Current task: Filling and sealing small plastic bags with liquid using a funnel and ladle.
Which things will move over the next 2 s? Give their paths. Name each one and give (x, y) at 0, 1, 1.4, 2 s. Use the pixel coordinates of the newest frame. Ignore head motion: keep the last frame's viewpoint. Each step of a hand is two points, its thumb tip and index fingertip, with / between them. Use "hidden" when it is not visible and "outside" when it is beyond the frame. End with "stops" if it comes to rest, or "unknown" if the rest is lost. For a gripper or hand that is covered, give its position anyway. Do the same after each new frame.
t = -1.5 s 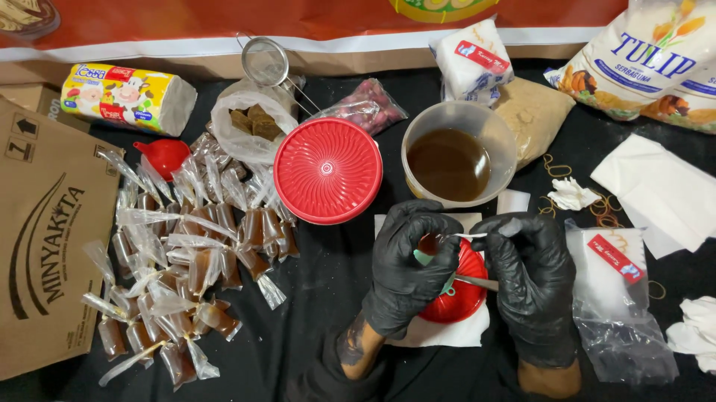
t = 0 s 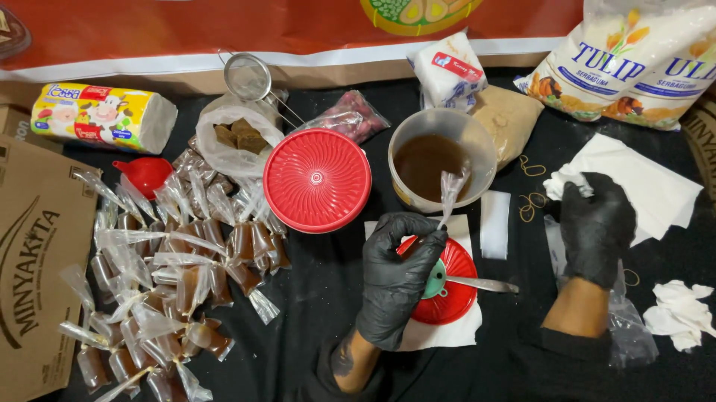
small plastic bag of brown liquid: (443, 218) (424, 229) (428, 234) (437, 237)
crumpled white tissue: (565, 183) (453, 207) (439, 215) (438, 222)
left hand: (439, 232)/(436, 231) (431, 226)/(418, 226) (436, 231)/(425, 235) (433, 227)/(427, 228)
right hand: (570, 185)/(585, 175) (453, 219)/(471, 193) (445, 231)/(454, 219) (452, 244)/(453, 219)

